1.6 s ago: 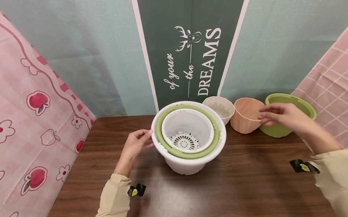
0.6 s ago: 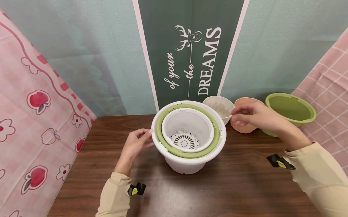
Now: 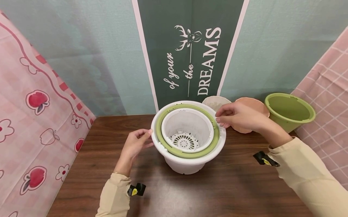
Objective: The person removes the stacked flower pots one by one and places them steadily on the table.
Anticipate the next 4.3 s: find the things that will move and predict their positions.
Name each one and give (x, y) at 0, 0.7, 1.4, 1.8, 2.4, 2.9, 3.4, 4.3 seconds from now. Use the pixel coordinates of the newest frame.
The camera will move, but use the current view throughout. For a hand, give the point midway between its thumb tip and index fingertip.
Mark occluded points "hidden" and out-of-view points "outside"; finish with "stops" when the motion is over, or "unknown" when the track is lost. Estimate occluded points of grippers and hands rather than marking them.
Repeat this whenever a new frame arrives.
right hand: (221, 121) (216, 121) (210, 106) (207, 105) (206, 111) stops

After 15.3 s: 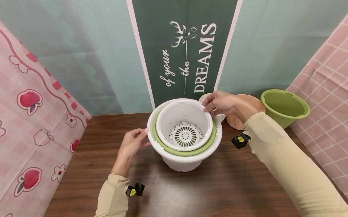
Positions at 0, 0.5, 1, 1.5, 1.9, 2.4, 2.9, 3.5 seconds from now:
small white plastic flower pot: (184, 125) (186, 126) (185, 125) (184, 123) (183, 120) (184, 117) (183, 112) (183, 106)
right hand: (207, 110) (209, 111) (209, 111) (210, 108) (210, 105) (212, 100) (212, 94) (214, 88)

